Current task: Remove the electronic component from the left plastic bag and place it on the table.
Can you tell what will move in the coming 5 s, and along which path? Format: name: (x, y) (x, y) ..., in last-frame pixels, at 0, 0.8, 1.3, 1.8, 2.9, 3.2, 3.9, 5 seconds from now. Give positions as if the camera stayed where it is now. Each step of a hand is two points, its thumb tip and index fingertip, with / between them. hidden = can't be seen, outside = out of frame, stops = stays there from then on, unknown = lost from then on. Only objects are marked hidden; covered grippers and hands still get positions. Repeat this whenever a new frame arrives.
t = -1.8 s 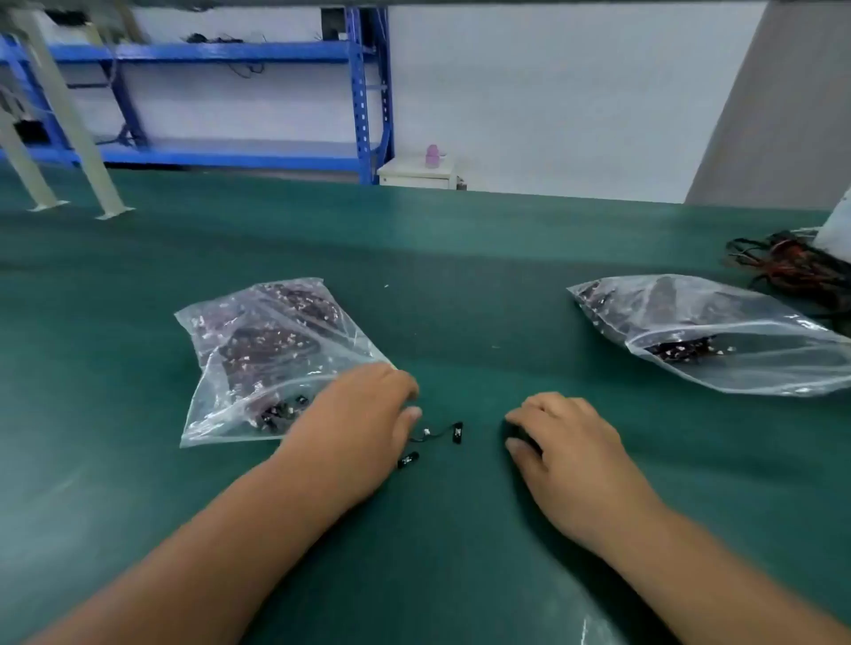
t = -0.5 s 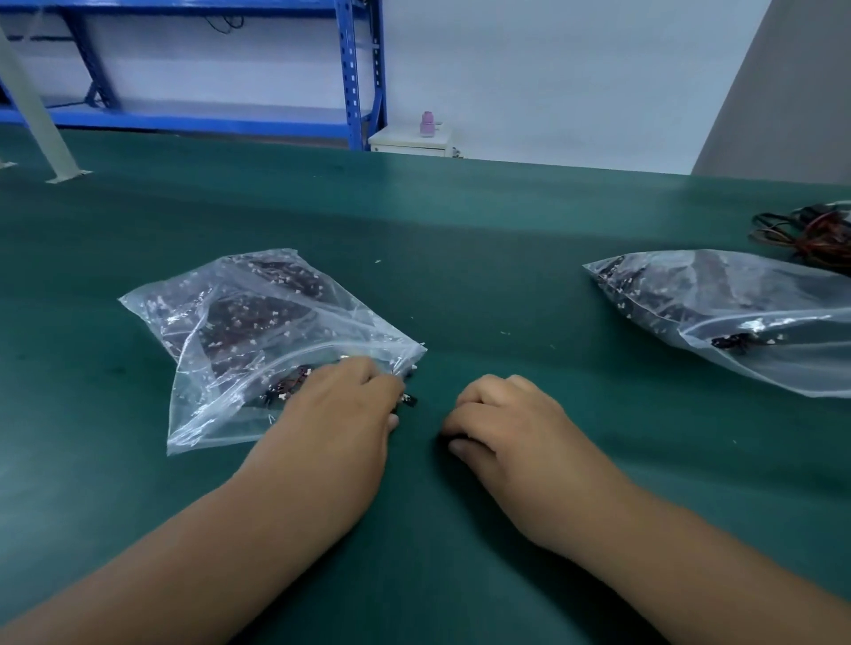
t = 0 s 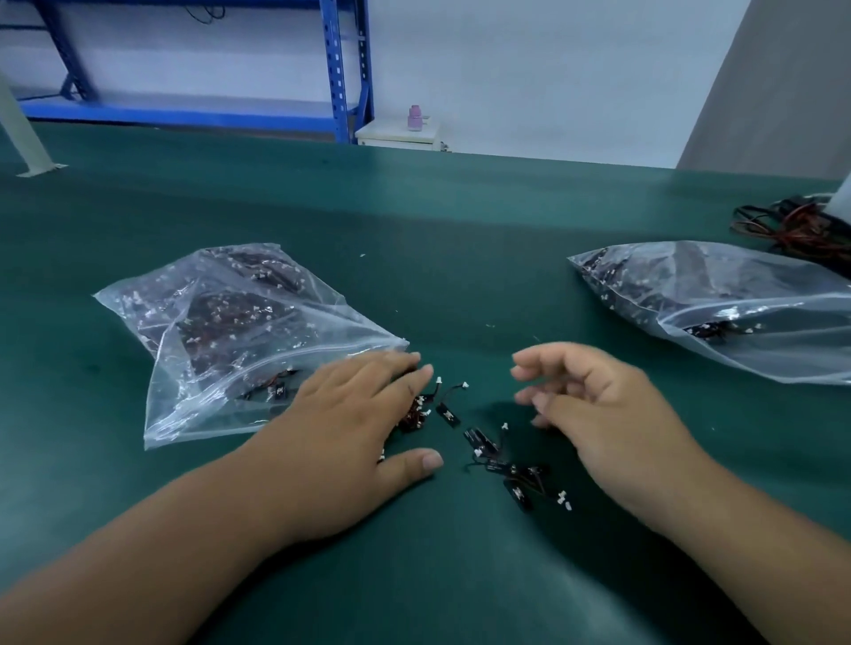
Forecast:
tangled bunch of black wired components: (416, 415) (448, 451) (436, 450) (428, 445) (408, 442) (406, 436) (406, 437) (413, 468)
small black wired component: hidden hidden (464, 445) (470, 409) (481, 397) stops
small black wired component: (517, 492) (517, 492) (517, 492) (517, 492) (517, 492) (517, 492) (517, 492) (518, 374)
left hand: (444, 450)/(438, 350) (478, 474)/(481, 432) (453, 459)/(448, 459) (446, 450)/(440, 450) (471, 449)/(442, 392) (453, 439)/(440, 359) (455, 430)/(443, 370) (441, 482)/(426, 469)
right hand: (533, 405)/(508, 376) (462, 448)/(478, 449) (475, 437)/(489, 441) (505, 384)/(517, 398) (504, 377)/(520, 387) (500, 390)/(521, 401) (507, 404)/(504, 393) (521, 377)/(530, 375)

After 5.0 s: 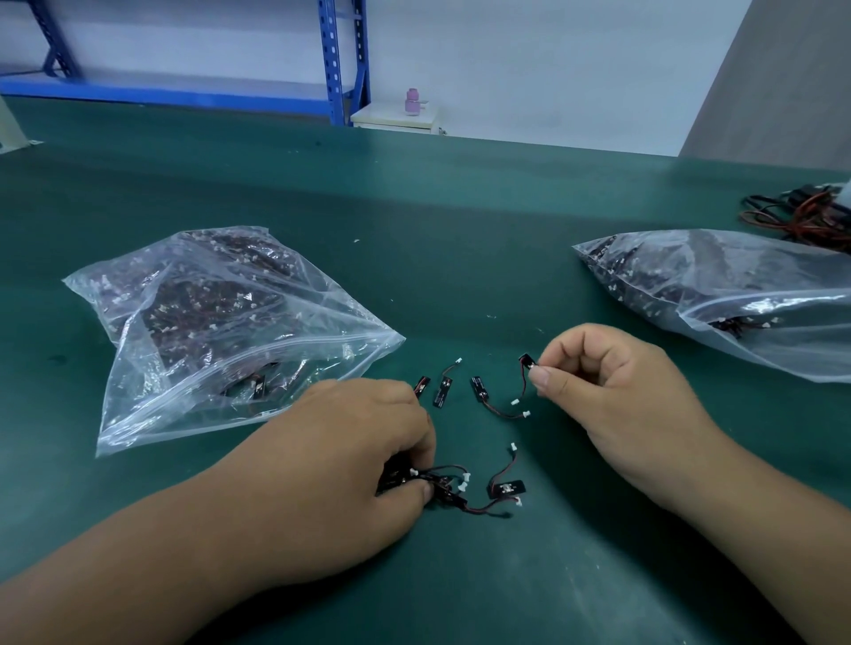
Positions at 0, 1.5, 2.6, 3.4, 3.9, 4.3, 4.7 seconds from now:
tangled bunch of black wired components: (410, 476) (417, 479) (440, 483) (408, 487) (412, 499) (396, 483) (398, 483)
small black wired component: (527, 370) (508, 383) stops
small black wired component: (505, 487) (507, 476) hidden (481, 431) (473, 436) (466, 441) (466, 441)
left hand: (440, 489)/(423, 474) (451, 487)/(450, 467) (454, 467)/(446, 468) (416, 489)/(422, 463) (427, 454)/(424, 453) (422, 419)/(429, 405) (400, 416)/(432, 407)
right hand: (527, 373)/(536, 371) (499, 457)/(508, 450) (455, 497)/(473, 478) (496, 429)/(512, 446) (457, 498)/(474, 480) (474, 464)/(494, 476) (522, 464)/(508, 455)

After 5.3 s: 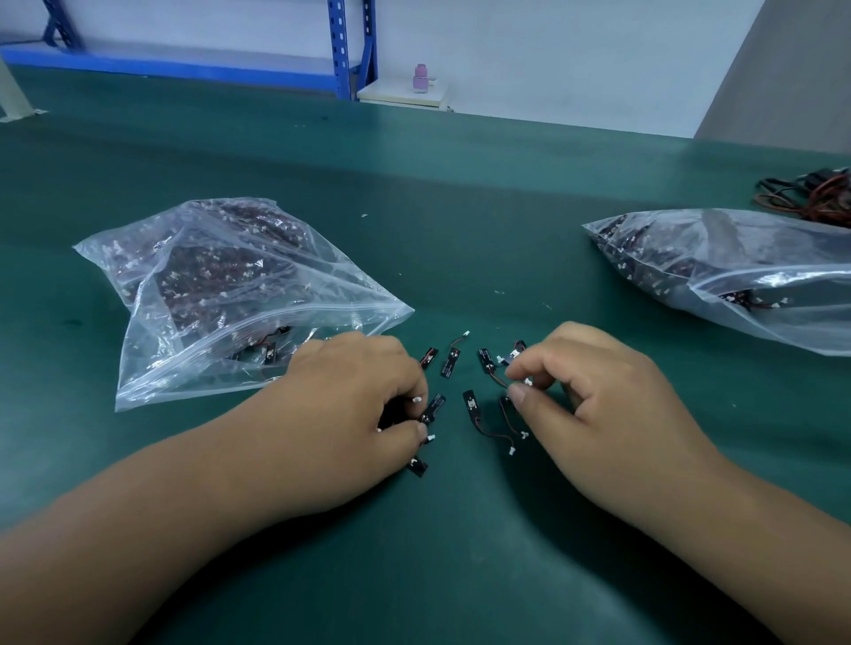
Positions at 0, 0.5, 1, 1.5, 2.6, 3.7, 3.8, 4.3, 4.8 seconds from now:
tangled bunch of black wired components: (416, 432) (424, 420) (402, 436) (407, 455) (411, 451) (423, 446) (423, 448) (423, 450) (420, 438)
small black wired component: hidden (462, 410) (552, 363) (546, 410) (540, 397) hidden hidden hidden hidden
left hand: (435, 424)/(417, 421) (461, 434)/(451, 421) (434, 432)/(432, 426) (436, 419)/(441, 404) (425, 405)/(450, 400) (429, 397)/(450, 399) (425, 400)/(452, 405) (447, 395)/(459, 385) (423, 344)/(421, 333)
right hand: (511, 386)/(508, 387) (456, 425)/(480, 441) (555, 362)/(580, 387) (534, 355)/(574, 385) (537, 377)/(540, 377) (496, 413)/(516, 433) (499, 413)/(520, 433) (454, 468)/(459, 475) (460, 462)/(481, 482)

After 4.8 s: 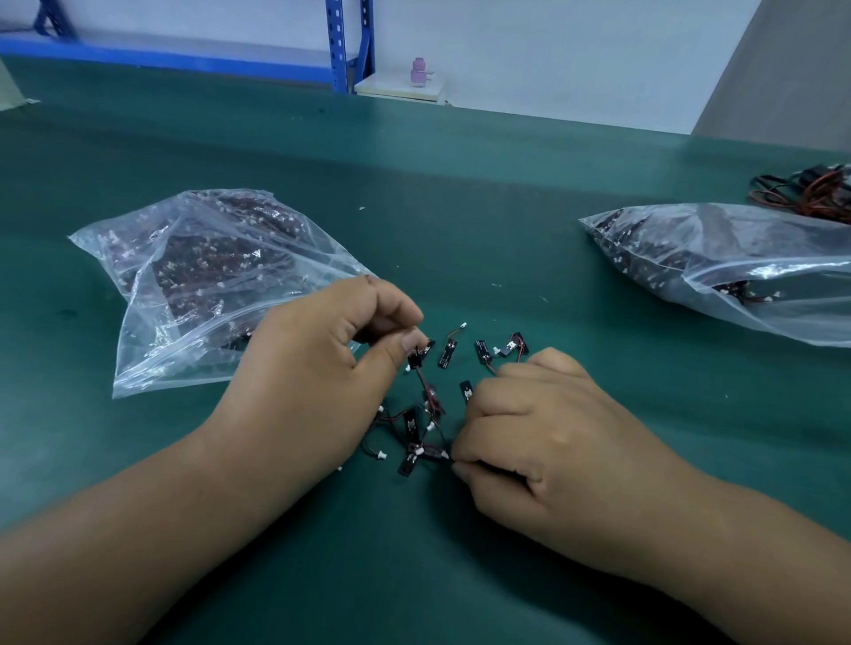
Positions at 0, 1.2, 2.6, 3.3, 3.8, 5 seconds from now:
tangled bunch of black wired components: (416, 426) (421, 454) hidden hidden hidden hidden
left hand: (420, 334)/(418, 321) (436, 401)/(431, 389) (386, 409)/(378, 414) (427, 404)/(428, 360) (450, 429)/(449, 396) (455, 441)/(462, 362)
right hand: (456, 450)/(477, 470) (550, 339)/(558, 357) (546, 330)/(554, 342) (528, 379)/(516, 326) (526, 373)/(520, 323) (527, 373)/(521, 317)

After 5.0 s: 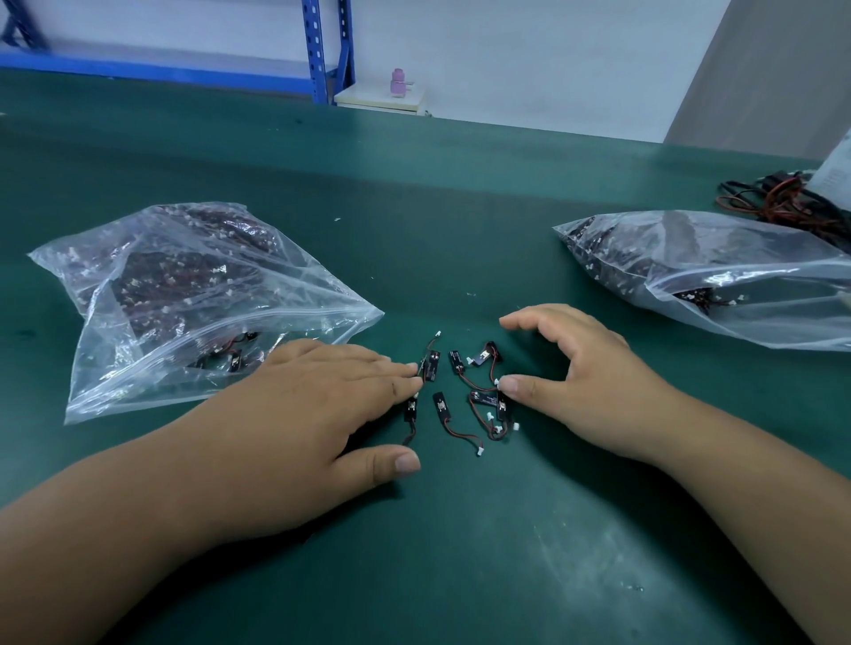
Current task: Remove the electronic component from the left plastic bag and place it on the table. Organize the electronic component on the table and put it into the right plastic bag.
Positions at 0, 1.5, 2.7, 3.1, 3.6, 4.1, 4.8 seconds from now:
handful of black wired components: (468, 395) (468, 395) (468, 395) (428, 414) (467, 353) (572, 365) (523, 421)
left hand: (421, 456)/(434, 374) (376, 417)/(410, 364) (367, 399)/(343, 399) (363, 398)/(344, 397) (367, 397)/(346, 399) (401, 401)/(393, 371) (475, 502)/(500, 356)
right hand: (499, 383)/(493, 326) (541, 367)/(499, 323) (513, 351)/(492, 327) (363, 434)/(389, 318) (469, 351)/(501, 375) (543, 311)/(571, 331) (486, 344)/(486, 363)

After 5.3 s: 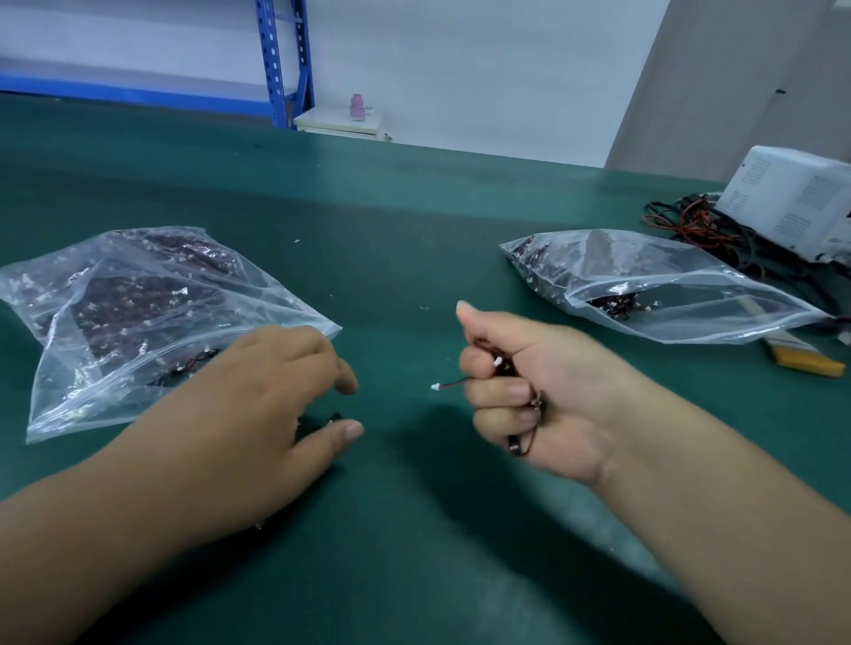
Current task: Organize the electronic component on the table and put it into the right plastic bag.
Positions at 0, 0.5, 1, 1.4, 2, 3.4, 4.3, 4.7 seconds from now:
tangled bunch of black wired components: (319, 426) (322, 420) (332, 420) (338, 422) (333, 412) (326, 421) hidden hidden
handful of black wired components: (516, 396) (720, 333) (635, 292) (618, 291) stops
small black wired component: hidden hidden hidden hidden (362, 416) (365, 406) (394, 372) (395, 386)
left hand: (361, 427)/(359, 394) (330, 433)/(330, 419) (341, 431)/(351, 417) (344, 427)/(360, 419) (353, 418)/(367, 409) (369, 446)/(363, 388) (362, 427)/(344, 432) (363, 429)/(352, 427)
right hand: (453, 312)/(484, 339) (651, 298)/(692, 294) (604, 278)/(602, 264) (661, 243)/(644, 269) (358, 421)/(367, 414) (380, 404)/(375, 413) (411, 377)/(395, 375) (413, 388)/(390, 375)

